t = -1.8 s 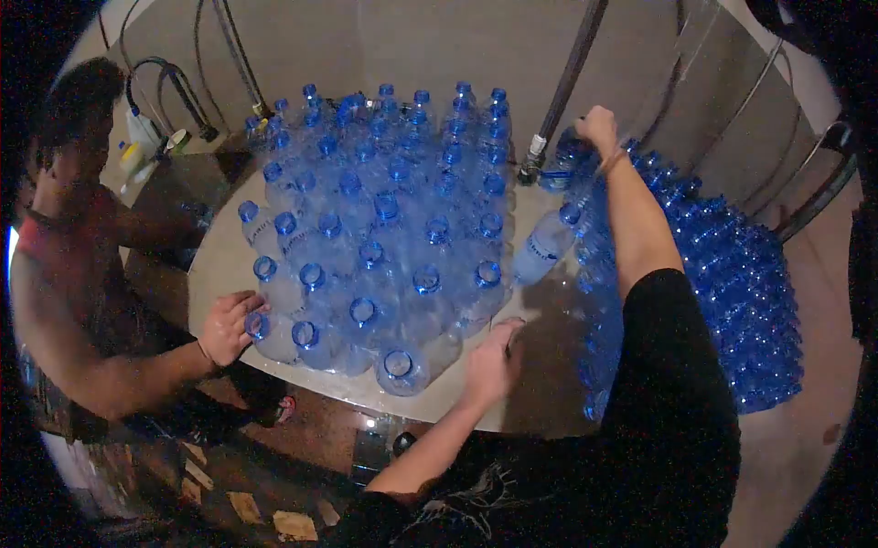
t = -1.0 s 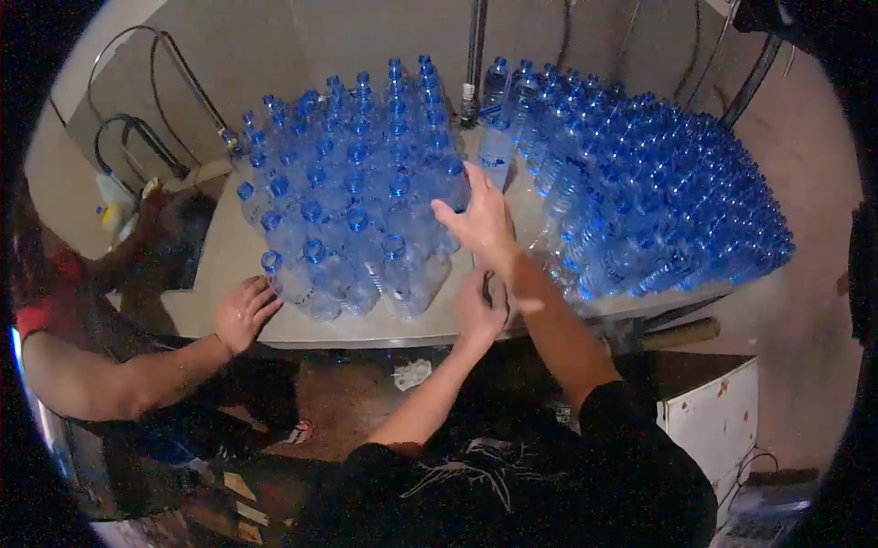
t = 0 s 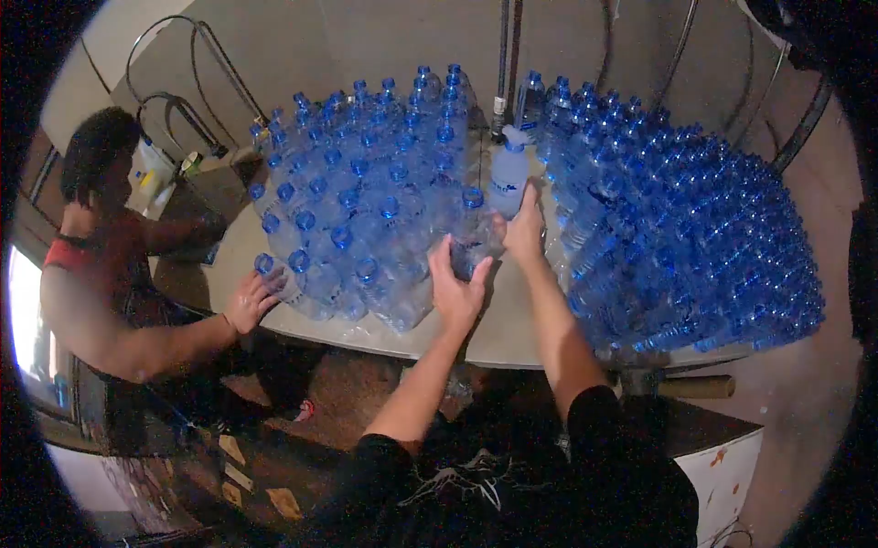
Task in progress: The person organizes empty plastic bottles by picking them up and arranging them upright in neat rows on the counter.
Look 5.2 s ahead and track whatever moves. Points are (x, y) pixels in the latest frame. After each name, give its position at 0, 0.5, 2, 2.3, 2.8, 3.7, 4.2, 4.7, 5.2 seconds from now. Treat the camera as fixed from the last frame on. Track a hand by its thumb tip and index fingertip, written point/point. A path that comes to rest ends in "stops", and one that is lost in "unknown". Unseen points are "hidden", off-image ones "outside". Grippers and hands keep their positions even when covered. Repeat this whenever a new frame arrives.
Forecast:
clear blue plastic bottle: (508, 178) (514, 179) (532, 245) (537, 221) (543, 145) (543, 132) stops
clear blue plastic bottle: (471, 233) (481, 233) (497, 180) (497, 180) (497, 180) (497, 180) (497, 180) (497, 180) (520, 209)
clear blue plastic bottle: hidden hidden hidden hidden hidden hidden (440, 195) (475, 245) (468, 234)
left hand: (490, 260)/(448, 239) (490, 262)/(459, 243) (503, 264)/(498, 246) (495, 294)/(495, 277) (496, 283)/(498, 272) (493, 283)/(495, 275) (490, 281)/(492, 272) (489, 270)/(449, 242) (485, 259)/(447, 236)
right hand: (491, 210)/(528, 184) (496, 212)/(522, 194) (545, 215)/(573, 200) (555, 173)/(577, 172) (548, 111)/(562, 112) (467, 140)/(496, 131) (434, 168)/(456, 149) (489, 200)/(516, 188) (500, 232)/(538, 204)

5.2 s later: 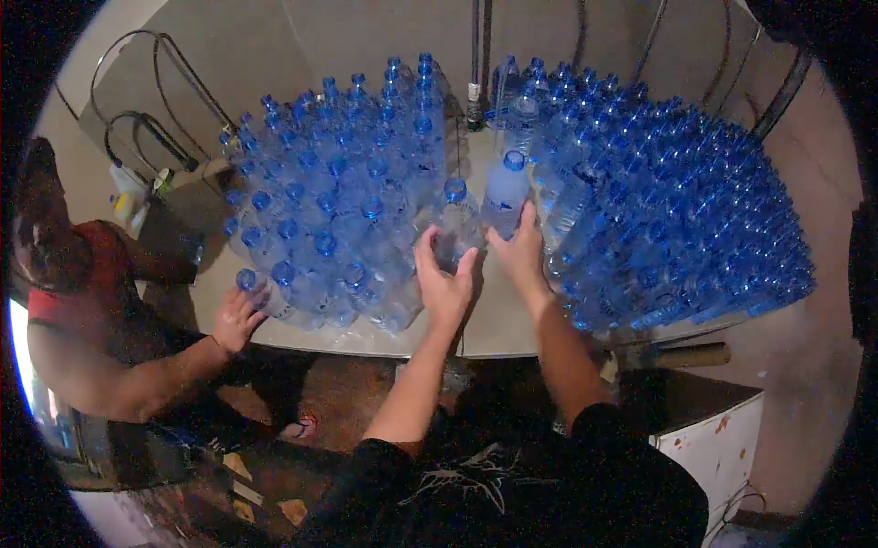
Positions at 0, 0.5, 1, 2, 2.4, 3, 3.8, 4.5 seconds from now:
clear blue plastic bottle: (506, 196) (512, 189) (522, 212) (487, 212) (407, 133) (449, 106) outside (417, 76)
clear blue plastic bottle: (454, 226) (468, 200) (484, 163) (489, 179) stops
clear blue plastic bottle: hidden hidden (413, 76) (413, 76) (413, 76) (403, 84) outside (202, 125)
left hand: (475, 250)/(434, 230) (483, 229)/(450, 206) (489, 199)/(464, 176) (473, 323)/(475, 310) (443, 380)/(452, 352) (381, 55)/(370, 52) outside (154, 170)/(137, 151)
right hand: (487, 221)/(523, 189) (493, 220)/(532, 191) (505, 244)/(545, 213) (483, 174)/(507, 168) (416, 84)/(455, 78) (498, 46)/(530, 49) outside (407, 56)/(418, 48)

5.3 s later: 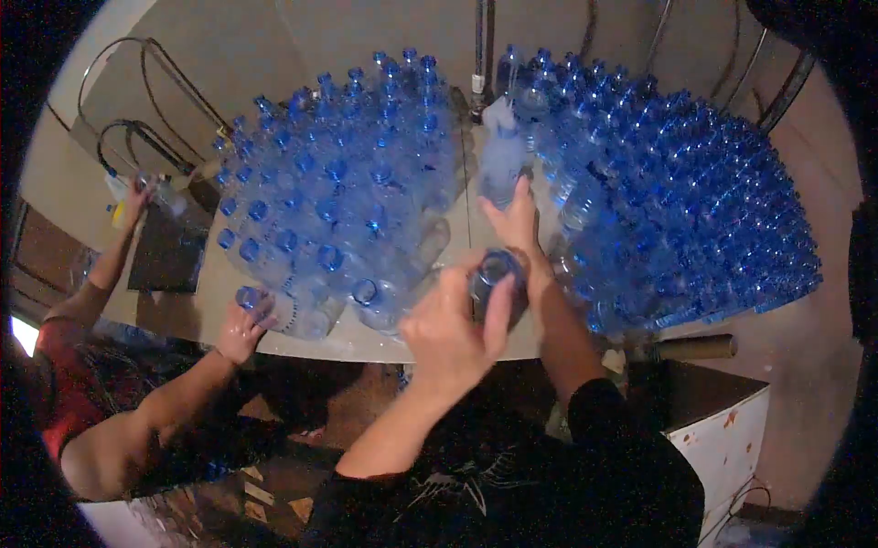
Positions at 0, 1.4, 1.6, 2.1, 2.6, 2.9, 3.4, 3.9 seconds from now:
clear blue plastic bottle: (501, 167) (545, 223) (552, 223) stops
clear blue plastic bottle: (497, 285) (501, 158) (498, 168) stops
clear blue plastic bottle: (429, 82) (429, 82) (429, 82) (429, 82) (436, 89) (401, 22) (457, 260) hidden
left hand: (503, 286)/(479, 260) (517, 186)/(465, 153) (514, 204)/(463, 174) (497, 220)/(457, 199) (410, 375)/(415, 356) (439, 376)/(443, 352) (478, 296)/(430, 248) (487, 313)/(462, 267)
right hand: (484, 202)/(518, 178) (524, 251)/(564, 229) (531, 280)/(565, 250) (477, 152)/(496, 120) (420, 63)/(439, 49) outside (439, 168)/(476, 163) (432, 47)/(442, 43)

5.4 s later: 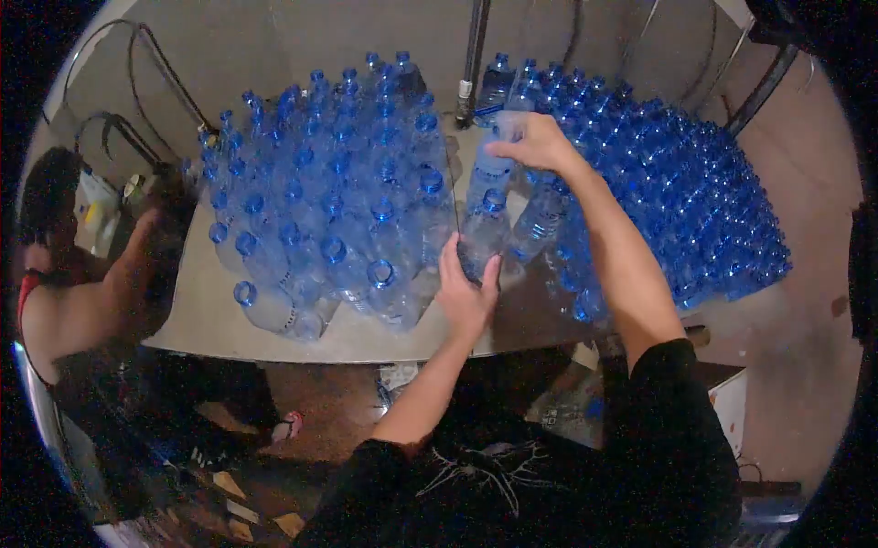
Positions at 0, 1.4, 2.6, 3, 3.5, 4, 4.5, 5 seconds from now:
clear blue plastic bottle: (540, 219) hidden hidden hidden hidden (533, 228) (530, 223) (538, 237)
clear blue plastic bottle: (492, 164) (439, 105) (432, 83) stops
clear blue plastic bottle: (483, 236) (493, 166) (491, 163) (488, 168) (488, 168) (490, 160) stops
left hand: (494, 260)/(454, 234) (496, 201)/(464, 177) (495, 199)/(460, 178) (490, 245)/(469, 217) (502, 216)/(460, 190) (504, 197)/(463, 171) (507, 190)/(468, 165) (503, 188)/(468, 166)
right hand: (495, 147)/(511, 129) (440, 80)/(435, 67) (581, 38)/(573, 25) (513, 52)/(513, 44) (583, 151)/(599, 137) (510, 261)/(563, 231) (511, 250)/(557, 222) (521, 262)/(562, 237)

